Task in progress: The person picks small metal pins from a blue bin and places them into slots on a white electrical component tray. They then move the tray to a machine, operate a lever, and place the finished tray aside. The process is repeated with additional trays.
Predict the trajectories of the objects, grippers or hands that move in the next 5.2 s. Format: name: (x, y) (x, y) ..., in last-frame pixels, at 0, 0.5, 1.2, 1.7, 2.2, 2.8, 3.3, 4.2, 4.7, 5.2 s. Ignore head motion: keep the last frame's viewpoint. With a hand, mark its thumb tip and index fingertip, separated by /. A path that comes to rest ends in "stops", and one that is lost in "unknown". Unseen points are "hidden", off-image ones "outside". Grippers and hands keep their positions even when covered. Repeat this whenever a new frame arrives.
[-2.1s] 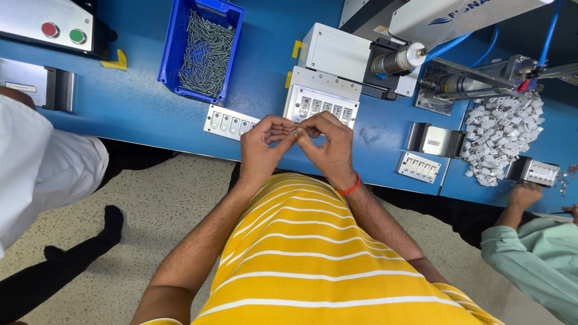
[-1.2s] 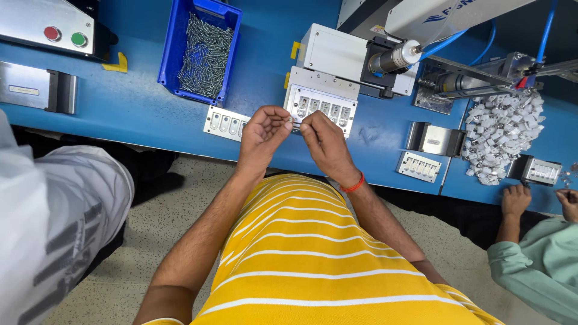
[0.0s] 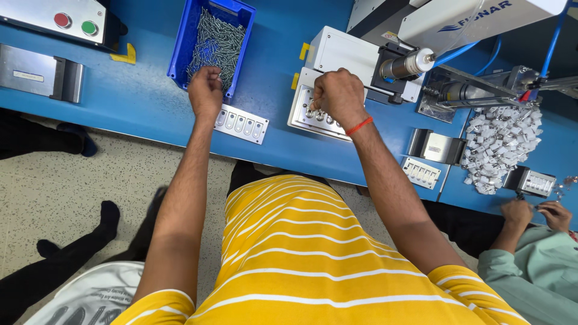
white five-slot component tray: (327, 112) (318, 108) (194, 49) stops
empty five-slot metal tray: (239, 124) (239, 124) (239, 124) (234, 122) (307, 150) (378, 163) stops
left hand: (217, 81)/(218, 71) (217, 108)/(213, 98) (228, 133)/(226, 125) (222, 126)/(207, 112) (282, 163)/(286, 143) (251, 130)/(252, 128) (188, 81)/(178, 58) (185, 60)/(185, 55) (179, 57)/(185, 58) (180, 58)/(189, 59)
right hand: (312, 109)/(319, 102) (320, 131)/(323, 91) (202, 73)/(202, 33) (220, 130)/(217, 123) (311, 167)/(311, 144) (375, 177)/(385, 152) (328, 169)/(329, 159) (312, 170)/(312, 161) stops

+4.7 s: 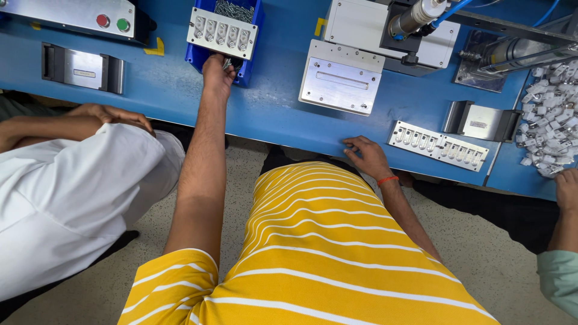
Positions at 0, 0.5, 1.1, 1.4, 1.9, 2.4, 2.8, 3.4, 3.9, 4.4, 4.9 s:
bunch of small metal pins: (227, 63) (224, 64) hidden hidden hidden hidden hidden (225, 83) (313, 123) (321, 119) (321, 120)
left hand: (220, 52)/(224, 53) (220, 52)/(227, 53) (224, 58)/(227, 55) (223, 54)/(226, 54) (223, 56)/(226, 55) (220, 53)/(225, 55) (223, 51)/(226, 52) (221, 77)/(228, 71) (304, 120)/(311, 114) (320, 125)/(325, 115) (317, 120)/(322, 116)
right hand: (345, 152)/(344, 143) (344, 153)/(343, 143) (341, 151)/(340, 141) (342, 151)/(341, 141) (342, 151)/(341, 142) (341, 152)/(341, 143) (341, 153)/(340, 143) (336, 152)/(337, 143) (318, 133)/(322, 115) (329, 125)/(331, 119) (323, 127)/(327, 121)

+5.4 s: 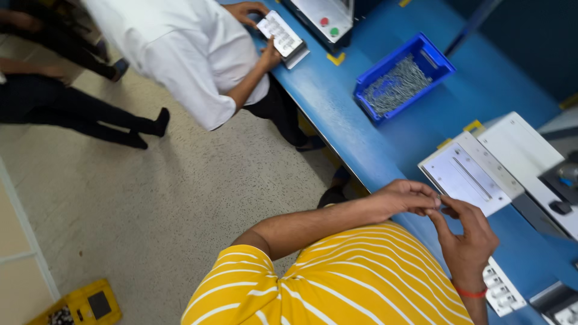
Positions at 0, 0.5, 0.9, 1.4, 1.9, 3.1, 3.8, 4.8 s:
white five-slot component tray: outside outside outside outside outside (505, 186) (499, 188) (517, 197)
bunch of small metal pins: hidden hidden hidden hidden (426, 204) (405, 183) stops
left hand: (434, 201)/(437, 202) (425, 201)/(428, 203) (427, 203)/(430, 206) (408, 211)/(413, 212) (429, 203)/(431, 203) (414, 171)/(412, 183) (420, 174)/(415, 185) (418, 176)/(414, 189)
right hand: (429, 210)/(444, 196) (417, 210)/(435, 200) (414, 213)/(435, 202) (416, 213)/(422, 210) (536, 310)/outside (456, 196)/(492, 168) (439, 196)/(483, 162) outside

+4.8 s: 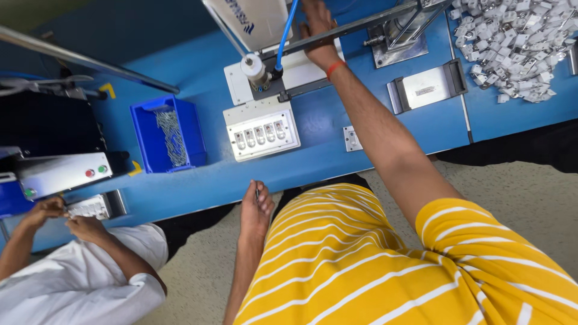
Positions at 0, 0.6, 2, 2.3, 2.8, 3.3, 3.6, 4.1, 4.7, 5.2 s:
empty five-slot metal tray: (363, 136) (390, 139) (452, 131) stops
bunch of small metal pins: (257, 193) (280, 186) (276, 189) (275, 188) (274, 187) (271, 181) (271, 181) (273, 181) stops
left hand: (253, 180)/(262, 189) (273, 179)/(283, 177) (280, 190)/(283, 170) (282, 189)/(283, 171) (279, 188)/(282, 171) (272, 185)/(272, 174) (270, 186)/(271, 175) (276, 185)/(277, 171) stops
right hand: (307, 30)/(302, 5) (361, 147)/(368, 128) (278, 191)/(274, 185) (277, 191)/(274, 185) (275, 192)/(272, 185) (275, 194)/(269, 183) (274, 192)/(269, 186) (303, 169)/(300, 162) (343, 137)/(340, 131) (325, 130)/(326, 128)

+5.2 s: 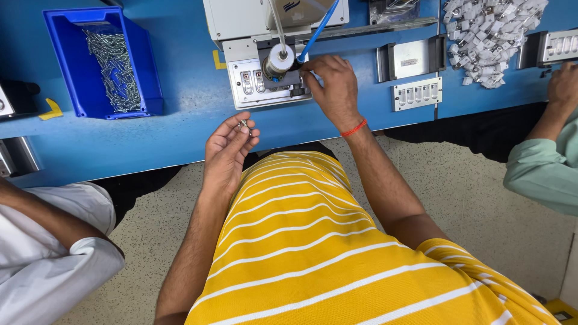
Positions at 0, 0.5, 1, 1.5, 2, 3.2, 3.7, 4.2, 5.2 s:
bunch of small metal pins: (244, 125) (246, 125) (258, 129) (257, 128) (260, 130) (270, 127) (271, 131) (263, 135) (245, 145)
left hand: (247, 129)/(248, 115) (249, 128)/(252, 116) (265, 132)/(268, 116) (266, 131)/(265, 116) (266, 133)/(270, 119) (274, 130)/(272, 123) (282, 132)/(278, 126) (264, 131)/(265, 125) (263, 148)/(262, 123)
right hand: (304, 73)/(305, 71) (304, 77)/(310, 67) (270, 131)/(272, 124) (278, 121)/(275, 126) (318, 79)/(320, 75) (285, 142)/(285, 131) (303, 113)/(305, 110) (308, 71)/(306, 63) (263, 151)/(260, 143)

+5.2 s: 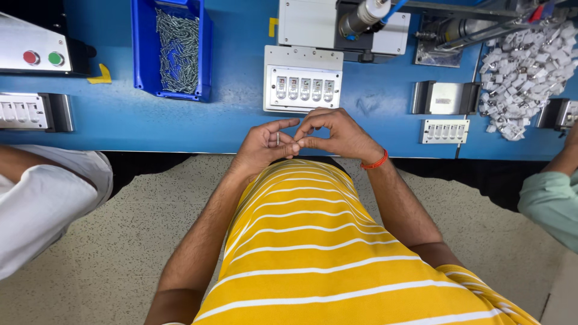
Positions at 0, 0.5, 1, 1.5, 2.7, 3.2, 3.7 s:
white five-slot component tray: (16, 112) (16, 112) (16, 112) (16, 112) (16, 112) (16, 112) (237, 108)
white five-slot component tray: (305, 89) (305, 89) (305, 89) (305, 89) (253, 80) (192, 54) (194, 47)
bunch of small metal pins: (278, 139) (262, 124) hidden hidden hidden hidden hidden
left hand: (297, 146)/(298, 122) (264, 124)/(270, 118) (278, 126)/(284, 122) (279, 120)/(282, 115) (236, 107)/(232, 91) (173, 69)/(176, 60) (175, 64)/(179, 58)
right hand: (300, 147)/(298, 139) (298, 89)/(299, 83) (288, 117)/(283, 100) (294, 91)/(294, 82) (233, 111)/(221, 62) (249, 160)/(238, 145) (253, 145)/(239, 119)

